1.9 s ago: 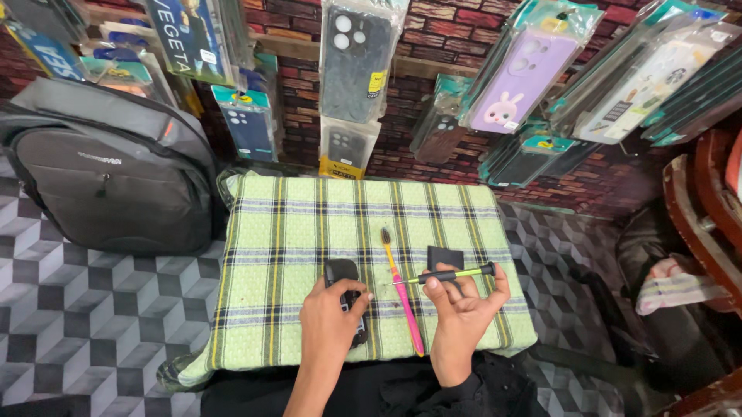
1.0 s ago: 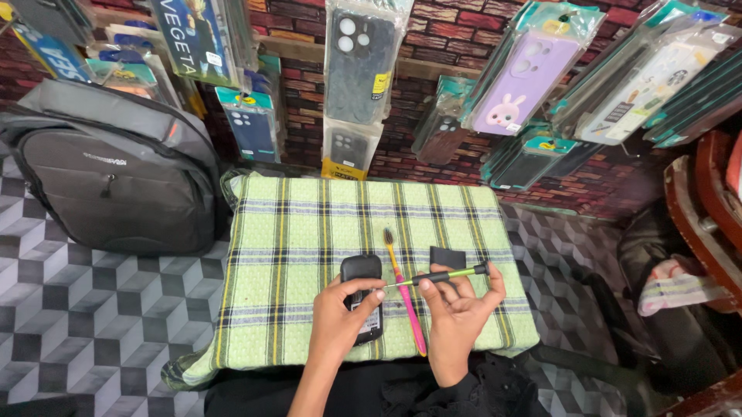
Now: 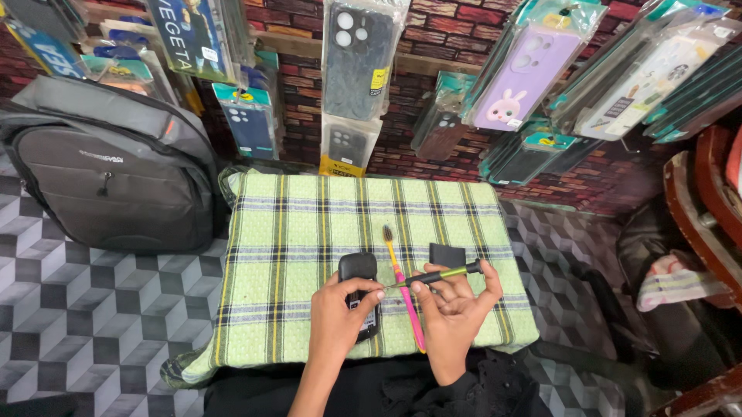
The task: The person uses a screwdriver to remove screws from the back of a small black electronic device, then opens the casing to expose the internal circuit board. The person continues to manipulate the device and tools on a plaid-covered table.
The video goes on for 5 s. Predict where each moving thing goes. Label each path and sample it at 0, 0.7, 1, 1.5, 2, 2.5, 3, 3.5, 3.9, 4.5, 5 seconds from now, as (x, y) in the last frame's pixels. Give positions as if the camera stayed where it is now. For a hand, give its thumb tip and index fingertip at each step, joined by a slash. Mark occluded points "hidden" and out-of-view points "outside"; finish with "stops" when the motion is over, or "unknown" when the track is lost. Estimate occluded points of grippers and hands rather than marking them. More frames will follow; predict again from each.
small black mobile phone: (359, 297) (359, 295) (343, 286) stops
black and green screwdriver: (435, 277) (437, 278) (399, 301) (385, 313) (384, 313) (384, 311) (383, 310) (382, 311) (366, 326) stops
left hand: (382, 294)/(378, 285) (359, 269)/(369, 274) (330, 262)/(354, 265) (324, 264)/(351, 266) stops
right hand: (419, 286)/(478, 259) (421, 289)/(480, 262) (389, 314)/(432, 280) (372, 325)/(408, 297) (371, 325)/(406, 298) (370, 325)/(405, 295) (370, 324)/(404, 293) (370, 326)/(404, 295) (361, 333)/(382, 314) (357, 330)/(379, 312) (357, 336)/(380, 316)

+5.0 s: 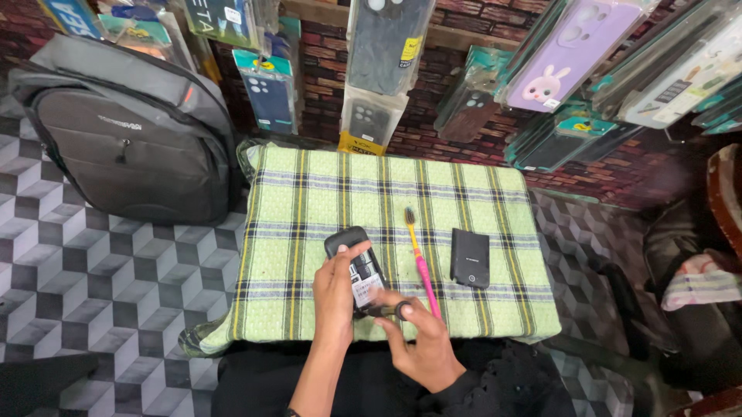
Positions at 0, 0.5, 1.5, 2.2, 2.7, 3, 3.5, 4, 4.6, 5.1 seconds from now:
right hand: (377, 320)/(405, 302) (380, 318)/(406, 304) (377, 319)/(406, 308) (376, 324)/(412, 317) (390, 311)/(405, 305) (378, 322)/(399, 311) (367, 315)/(404, 301) (374, 326)/(404, 314) (374, 327)/(403, 320) (373, 323)/(399, 315)

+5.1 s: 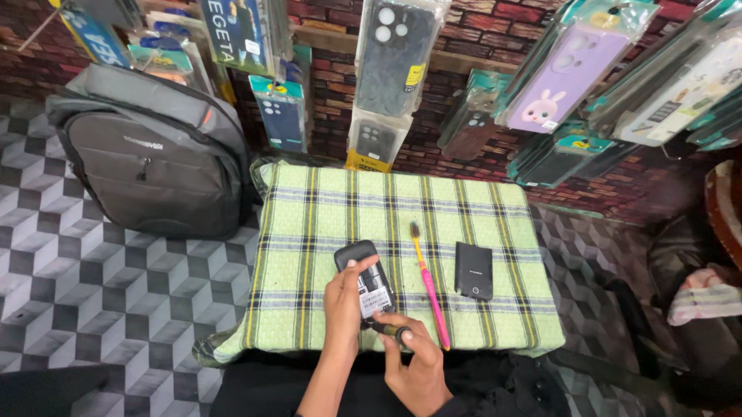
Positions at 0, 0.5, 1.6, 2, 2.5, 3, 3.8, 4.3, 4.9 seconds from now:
small black mobile phone: (366, 283) (369, 286) (382, 291) stops
black and green screwdriver: (387, 330) (453, 283) (460, 285) (459, 288) (458, 288) (458, 288) (457, 292) (432, 310) (418, 319)
left hand: (351, 263)/(376, 260) (353, 265)/(376, 263) (391, 278)/(394, 272) (396, 285)/(398, 279) (397, 287)/(398, 282) (397, 286)/(398, 283) (400, 291)/(398, 272) (372, 279)/(377, 248) (373, 279)/(375, 247)
right hand: (381, 334)/(406, 325) (439, 293)/(485, 273) (444, 293)/(501, 279) (442, 296)/(498, 283) (439, 295)/(496, 283) (437, 295)/(494, 285) (439, 298)/(494, 291) (419, 323)/(462, 300) (409, 328)/(447, 306)

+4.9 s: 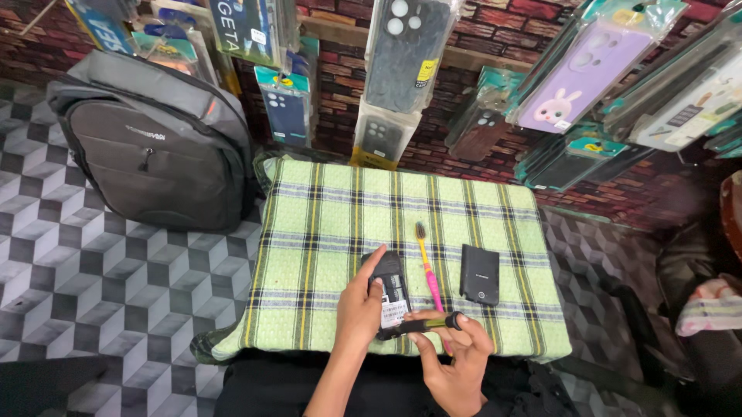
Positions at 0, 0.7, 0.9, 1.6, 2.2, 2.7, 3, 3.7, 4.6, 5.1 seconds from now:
black and green screwdriver: (425, 324) (420, 326) (420, 328) (415, 334) (418, 328) (413, 332) (416, 321) (402, 338) (407, 334) (409, 328)
left hand: (379, 280)/(382, 246) (378, 280)/(382, 245) (378, 281)/(383, 246) (378, 279)/(383, 246) (379, 279)/(383, 246) (378, 281)/(383, 247) (378, 281)/(383, 247) (378, 281)/(356, 247) stops
right hand: (415, 333)/(457, 312) (413, 335)/(454, 316) (411, 336)/(448, 319) (408, 342)/(439, 328) (413, 339)/(446, 320) (407, 343)/(436, 328) (411, 337)/(440, 316) (397, 339)/(417, 329) (403, 342)/(428, 332) (404, 342)/(434, 328)

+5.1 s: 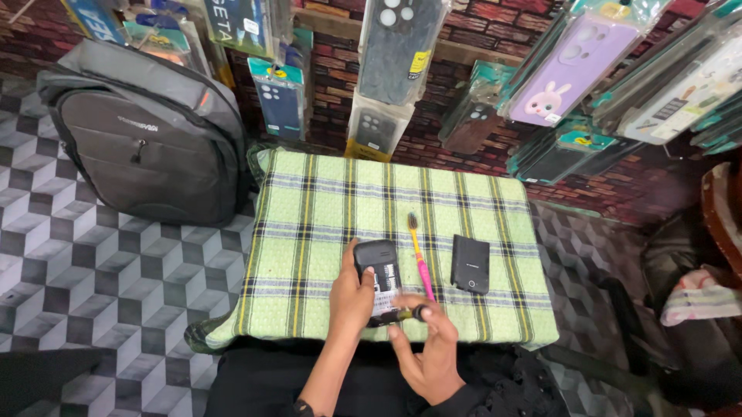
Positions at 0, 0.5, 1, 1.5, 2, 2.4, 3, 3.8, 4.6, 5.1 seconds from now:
black and green screwdriver: (401, 314) (401, 325) (399, 319) (402, 326) (403, 318) (398, 333) (493, 290) (496, 285) (491, 295) (428, 329)
black phone back cover: (471, 264) (471, 264) (471, 264) (471, 264) (471, 264) (471, 264) (471, 264) (471, 264) (485, 268) (409, 290)
left hand: (368, 270)/(352, 238) (368, 271)/(353, 240) (369, 270)/(357, 240) (370, 271)/(357, 241) (369, 268)/(357, 240) (369, 268)/(357, 240) (378, 268)/(369, 247) (376, 263)/(372, 250) (374, 260)/(373, 248) (340, 249)/(363, 246)
right hand: (397, 328)/(425, 313) (385, 327)/(424, 322) (399, 332)/(417, 321) (384, 324)/(426, 318) (399, 327)/(421, 318) (376, 333)/(419, 336) (488, 291)/(540, 279) (456, 275)/(516, 246) (462, 284)/(502, 255) (396, 326)/(431, 280)

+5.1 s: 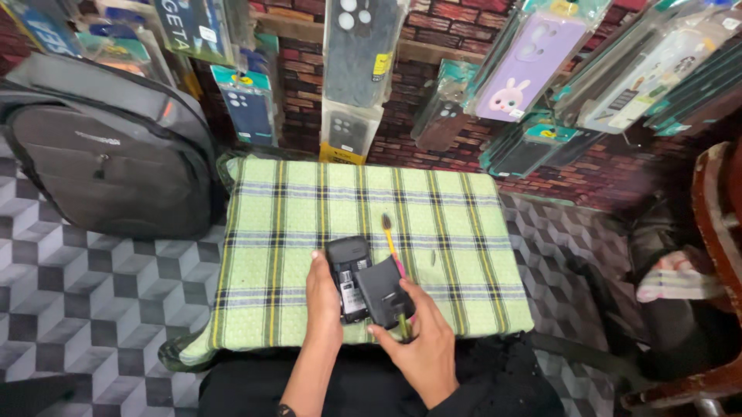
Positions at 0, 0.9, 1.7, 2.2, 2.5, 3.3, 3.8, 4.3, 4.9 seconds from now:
small black mobile phone: (351, 278) (354, 282) (352, 280) (343, 277) (356, 271) (376, 271) (377, 266) (379, 255) (367, 276)
black and green screwdriver: (405, 328) (369, 327) (367, 323) (386, 324) (398, 322) (419, 319) (421, 313) (424, 320) (407, 332)
black phone back cover: (384, 291) (355, 292) (353, 290) (347, 290) (360, 282) (380, 282) (381, 277) (384, 266) (379, 283)
left hand: (316, 255)/(340, 251) (312, 260)/(342, 255) (322, 259)/(340, 255) (310, 258)/(333, 255) (355, 268)/(346, 246) (385, 290)/(368, 248) (384, 281)/(369, 260) (386, 269)/(372, 246) (357, 262)/(363, 230)
right hand: (373, 327)/(405, 279) (343, 327)/(366, 284) (341, 325)/(363, 281) (361, 321)/(374, 281) (375, 308)/(383, 275) (394, 301)/(400, 284) (394, 294)/(395, 282) (410, 288)/(402, 274) (394, 296)/(384, 290)

